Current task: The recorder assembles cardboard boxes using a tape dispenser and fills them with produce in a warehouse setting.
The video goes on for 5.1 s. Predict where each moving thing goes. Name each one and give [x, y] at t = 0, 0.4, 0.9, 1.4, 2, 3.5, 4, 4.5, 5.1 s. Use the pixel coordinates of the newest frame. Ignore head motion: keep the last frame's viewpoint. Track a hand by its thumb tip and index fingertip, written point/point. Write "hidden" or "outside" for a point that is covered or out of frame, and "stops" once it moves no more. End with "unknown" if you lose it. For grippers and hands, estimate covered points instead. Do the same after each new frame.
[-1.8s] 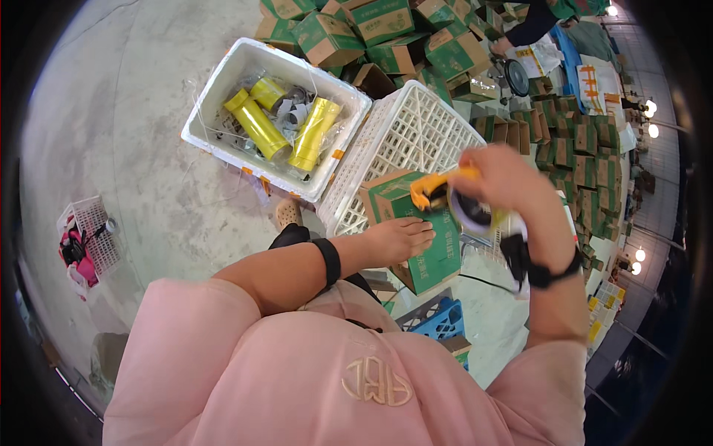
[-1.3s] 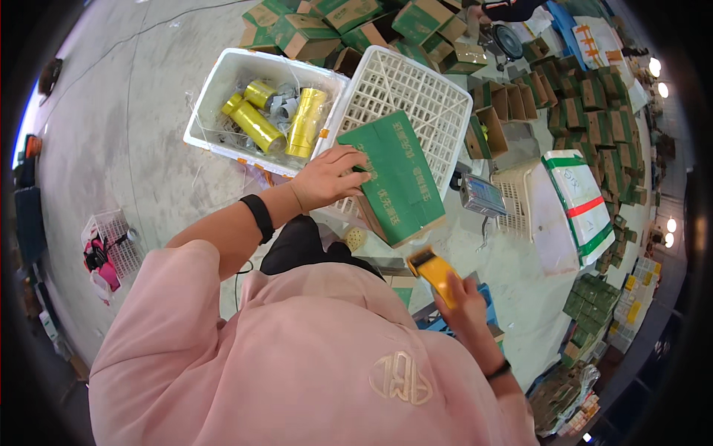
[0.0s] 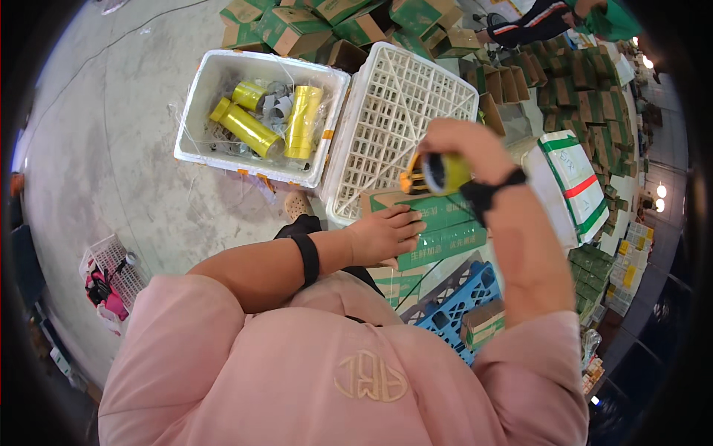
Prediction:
yellow tape dispenser: [435, 174] [494, 287] [478, 284] [437, 265] [473, 154] [323, 338] [315, 337] [318, 348] [419, 367]
green-bottomed cardboard box: [429, 226] [442, 224] [442, 217] [413, 221] outside hidden hidden hidden hidden
bundle of flattened cartons: [396, 284] [396, 284] [396, 284] [396, 284] [396, 284] [396, 284] [388, 280] [388, 302] [463, 338]
left hand: [388, 264]/[409, 237] [397, 263]/[413, 236] [462, 236]/[462, 245] [383, 182]/[376, 176] outside [383, 296]/[385, 289] [378, 279]/[381, 275] [383, 305]/[382, 302] [460, 343]/[474, 326]
right hand: [420, 152]/[432, 145] [516, 291]/[514, 277] [482, 320]/[506, 294] [428, 266]/[442, 246] [487, 167]/[485, 162] [313, 350]/[317, 340] [310, 346]/[311, 331] [315, 352]/[315, 340] [410, 375]/[410, 360]

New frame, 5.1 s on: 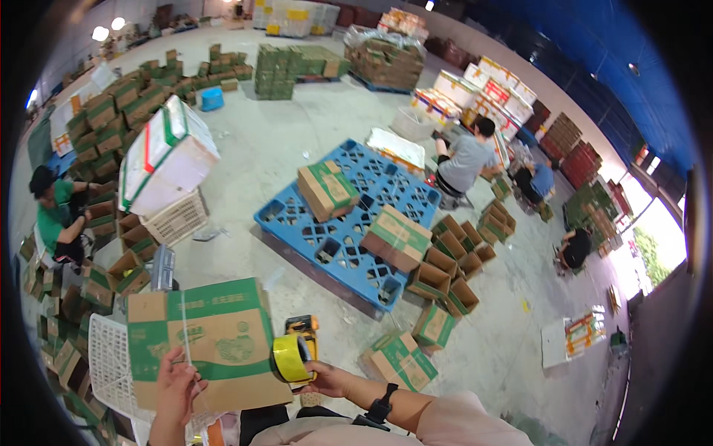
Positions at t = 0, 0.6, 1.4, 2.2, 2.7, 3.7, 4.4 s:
yellow tape dispenser: [296, 350] [165, 329] [128, 295] [133, 338] [128, 350] stops
bundle of flattened cartons: [206, 346] [150, 415] [132, 386] [146, 400] stops
left hand: [189, 371]/[179, 349] [99, 413]/[98, 403] [136, 443]/[134, 432] [150, 398]/[157, 394] [157, 401]/[157, 397] [163, 401]/[164, 398] [162, 399]/[165, 402]
right hand: [302, 366]/[285, 367] [165, 340]/[162, 344] [126, 302]/[127, 311] [131, 336]/[132, 331] [150, 391]/[148, 387] [157, 396]/[153, 392] [158, 389]/[160, 389]

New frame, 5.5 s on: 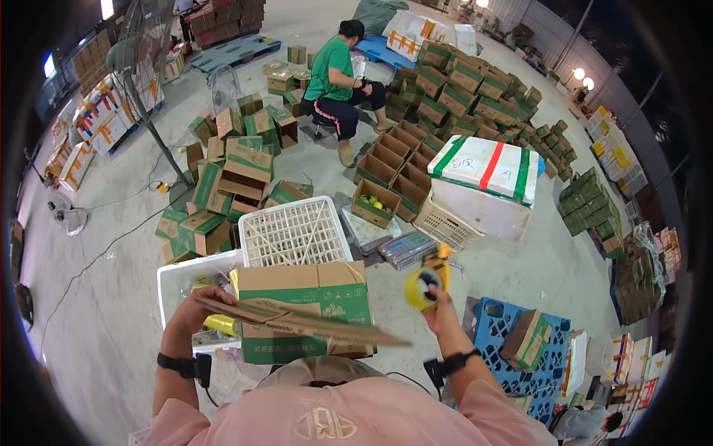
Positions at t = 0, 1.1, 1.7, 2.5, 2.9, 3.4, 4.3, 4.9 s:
yellow tape dispenser: [428, 279] [314, 243] [352, 222] [326, 286] [339, 262] [336, 300] [270, 251] [364, 324]
brown and green cardboard box: [301, 320] [309, 306] [303, 314] [287, 326] [302, 306] [302, 316] [323, 307] [293, 293]
left hand: [223, 307]/[229, 301] [240, 325]/[244, 305] [344, 354]/[366, 322] [268, 367]/[291, 350] [253, 281]/[249, 262] [270, 292]/[248, 260] [317, 344]/[314, 309] [283, 340]/[276, 310]
right hand: [429, 290]/[426, 284] [306, 269]/[310, 229] [362, 229]/[365, 201] [335, 294]/[330, 266] [350, 268]/[345, 248] [348, 336]/[357, 289] [226, 252]/[248, 233] [360, 332]/[361, 312]

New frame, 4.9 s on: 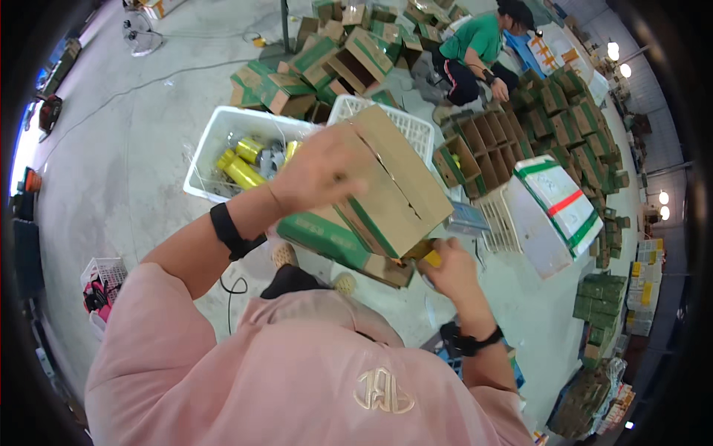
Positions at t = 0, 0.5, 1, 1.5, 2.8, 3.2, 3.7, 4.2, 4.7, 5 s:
yellow tape dispenser: [424, 254] [410, 111] [458, 321] [459, 236] [458, 192] [435, 162] [506, 168] [458, 191] [422, 209] [452, 155]
brown and green cardboard box: [384, 184] [401, 220] [415, 222] [380, 79] hidden hidden hidden hidden hidden hidden
brown and green cardboard box: hidden hidden hidden [365, 209] [406, 192] [387, 213] [392, 223] [390, 201] [384, 214] [385, 201]
left hand: [360, 223]/[377, 187] [366, 285]/[396, 240] [377, 276]/[406, 234] [315, 165]/[305, 142] [338, 146]/[347, 122] [376, 248]/[394, 238] [382, 267]/[414, 258] [363, 152]/[368, 124] [357, 172]/[378, 144] [373, 254]/[405, 212]
right hand: [423, 259]/[433, 241] [400, 88]/[414, 91] [455, 303]/[468, 292] [467, 255]/[462, 248] [443, 222]/[466, 192] [441, 179]/[453, 158] [509, 194]/[517, 173] [470, 207]/[472, 190] [408, 257]/[454, 217] [458, 163]/[473, 149]

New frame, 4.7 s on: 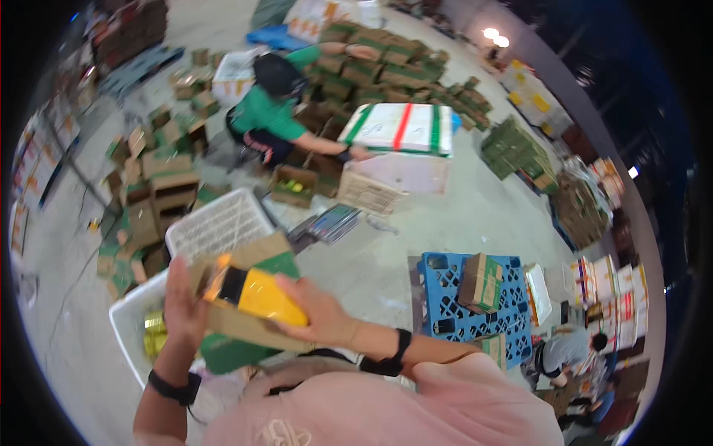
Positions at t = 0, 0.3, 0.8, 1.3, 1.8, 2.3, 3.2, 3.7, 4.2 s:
yellow tape dispenser: [254, 293] [238, 234] [184, 263] [372, 334] [300, 212] [239, 257] [333, 275] [326, 278] [286, 316]
brown and green cardboard box: [251, 307] [234, 307] [236, 316] [244, 309] [235, 314] [245, 330] [138, 208] stops
brown and green cardboard box: hidden hidden hidden hidden hidden hidden [246, 300] [243, 298] [230, 320]
left hand: [207, 297]/[199, 267] [267, 343]/[253, 300] [276, 337]/[263, 298] [264, 339]/[252, 316] [248, 366]/[233, 331] [287, 369]/[277, 339] [216, 315]/[190, 302] [196, 313]/[184, 299] [172, 299]/[155, 274]
right hand: [282, 329]/[279, 277] [243, 240]/[249, 213] [164, 272]/[173, 249] [376, 332]/[365, 303] [281, 214]/[291, 194] [222, 257]/[230, 239] [340, 287]/[337, 283] [337, 285]/[332, 280] [314, 331]/[307, 291]

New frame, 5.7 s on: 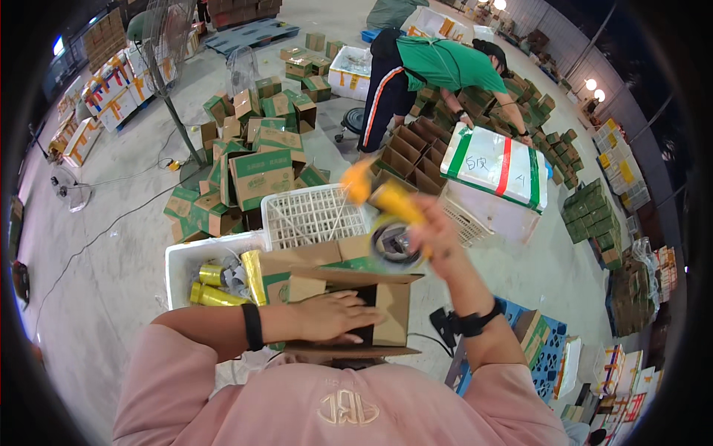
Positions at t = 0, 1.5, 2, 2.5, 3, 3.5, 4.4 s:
yellow tape dispenser: [388, 217] [271, 209] [345, 271] [411, 315] [347, 197] [437, 311] [388, 212]
brown and green cardboard box: [348, 312] [365, 288] [371, 292] [351, 280] [375, 289] [375, 286] [244, 125]
left hand: [354, 343]/[372, 321] [365, 329]/[363, 291] [358, 331]/[356, 305] [335, 319]/[328, 291] [358, 355]/[363, 324] [357, 351]/[362, 319] [283, 278]/[267, 258]
right hand: [412, 234]/[409, 206] [248, 205]/[263, 189] [357, 277]/[353, 244] [408, 322]/[410, 302] [323, 191]/[340, 179] [424, 309]/[433, 291] [395, 229]/[396, 224]

